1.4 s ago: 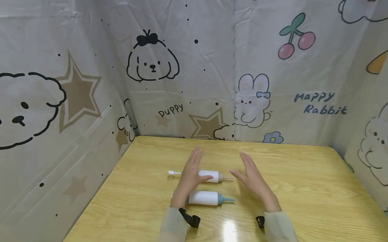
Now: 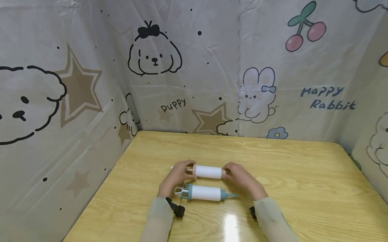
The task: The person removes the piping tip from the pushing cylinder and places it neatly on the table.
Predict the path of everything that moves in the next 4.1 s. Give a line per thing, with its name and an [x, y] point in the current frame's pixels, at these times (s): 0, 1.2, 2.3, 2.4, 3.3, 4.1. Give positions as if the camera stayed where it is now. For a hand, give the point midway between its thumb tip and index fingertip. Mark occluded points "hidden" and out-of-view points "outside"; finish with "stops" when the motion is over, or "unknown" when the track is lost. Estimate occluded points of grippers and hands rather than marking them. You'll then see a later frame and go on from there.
white piping cylinder with pink collar: [205, 172] [217, 171] [230, 175] [231, 175] [229, 173] [227, 172]
pink coupler ring: [224, 173] [237, 173] [252, 175] [253, 176] [251, 175] [249, 174]
pink piping tip: hidden [244, 174] hidden hidden [258, 177] hidden
left hand: [197, 168] [207, 167] [219, 170] [219, 170] [218, 169] [216, 168]
right hand: [222, 172] [234, 171] [251, 171] [250, 174] stops

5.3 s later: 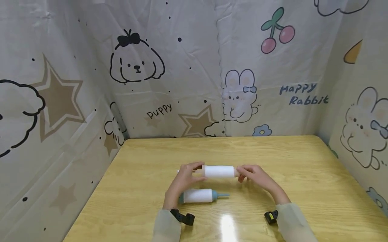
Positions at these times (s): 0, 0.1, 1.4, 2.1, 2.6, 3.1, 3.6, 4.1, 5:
white piping cylinder with pink collar: [216, 171] [216, 171] [214, 172] [213, 172] [209, 174] [208, 177] [207, 178] [206, 178] [198, 178]
left hand: [206, 169] [206, 169] [204, 169] [202, 169] [200, 170] [199, 174] [198, 173] [198, 172] [232, 174]

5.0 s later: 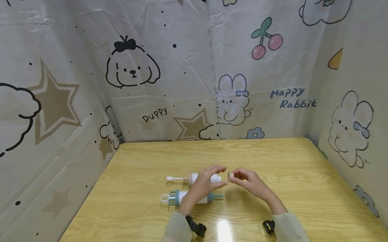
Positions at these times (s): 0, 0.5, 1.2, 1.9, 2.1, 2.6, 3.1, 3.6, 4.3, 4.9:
pink coupler ring: [231, 177] [231, 178] [225, 176] [226, 180] [225, 180] [224, 177] [227, 176] [236, 174] [253, 174] [264, 175]
pink piping tip: hidden hidden [231, 178] [222, 181] [221, 180] [219, 178] [220, 177] [222, 175] [233, 174] [241, 173]
left hand: [225, 174] [228, 176] [222, 175] [222, 179] [222, 178] [220, 176] [219, 174] [220, 174] [231, 173] [239, 172]
right hand: [229, 176] [232, 175] [234, 179] [230, 181] [230, 180] [223, 175] [226, 174] [234, 172] [250, 171] [261, 173]

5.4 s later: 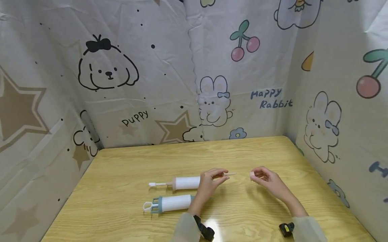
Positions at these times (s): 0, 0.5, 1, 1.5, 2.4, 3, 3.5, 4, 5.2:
white piping cylinder with teal collar: [173, 203] [173, 203] [173, 203] [173, 203] [173, 203] [173, 203] [173, 203] [174, 203] [188, 195]
pink coupler ring: [252, 175] [252, 178] [253, 184] stops
pink piping tip: [229, 174] [230, 175] [231, 176] [235, 180] [232, 185] [228, 180] stops
teal coupler ring: [192, 200] [192, 200] [192, 200] [192, 200] [192, 200] [192, 200] [192, 200] [193, 201] [209, 191]
teal piping tip: [201, 200] [201, 200] [201, 200] [201, 200] [201, 200] [201, 200] [201, 200] [200, 200] [217, 191]
left hand: [228, 173] [228, 173] [229, 175] [234, 178] [229, 184] [224, 179] [191, 184] [168, 198] [178, 194]
right hand: [249, 173] [249, 176] [249, 184] [249, 183] [249, 184] [243, 175] [211, 186] [193, 198] [207, 190]

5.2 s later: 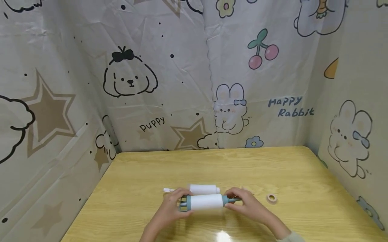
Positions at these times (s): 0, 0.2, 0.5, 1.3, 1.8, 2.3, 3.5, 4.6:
white piping cylinder with teal collar: [203, 202] [210, 202] [217, 203] [217, 202] [215, 202] [213, 201] [212, 201] [210, 201]
teal coupler ring: [225, 200] [232, 200] [240, 202] [240, 202] [239, 202] [237, 201] stops
teal piping tip: [233, 200] [241, 201] [249, 202] [248, 201] [248, 202] [249, 201] [247, 202] hidden
left hand: [193, 200] [199, 201] [206, 202] [206, 202] [205, 201] [204, 200] [202, 199] [200, 199]
right hand: [223, 198] [229, 199] [237, 199] [236, 200] [235, 200] [236, 200] [234, 199] [233, 199]

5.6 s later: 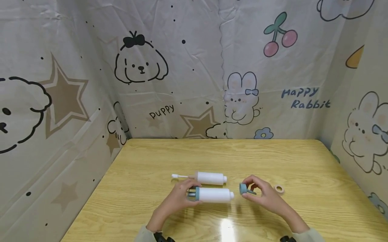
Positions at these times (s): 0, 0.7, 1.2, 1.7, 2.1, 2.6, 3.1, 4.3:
white piping cylinder with teal collar: [211, 195] [210, 202] [207, 202] [212, 203] stops
teal coupler ring: [243, 189] [241, 192] [239, 192] [239, 192] [235, 191] [227, 192] stops
teal piping tip: [251, 192] [249, 195] [248, 195] [247, 195] [243, 195] hidden hidden [221, 194]
left hand: [201, 192] [202, 198] [199, 200] [204, 189] [214, 190] [224, 191] stops
right hand: [240, 187] [240, 190] [237, 191] [237, 191] [233, 190] [226, 191] [226, 191] [232, 193]

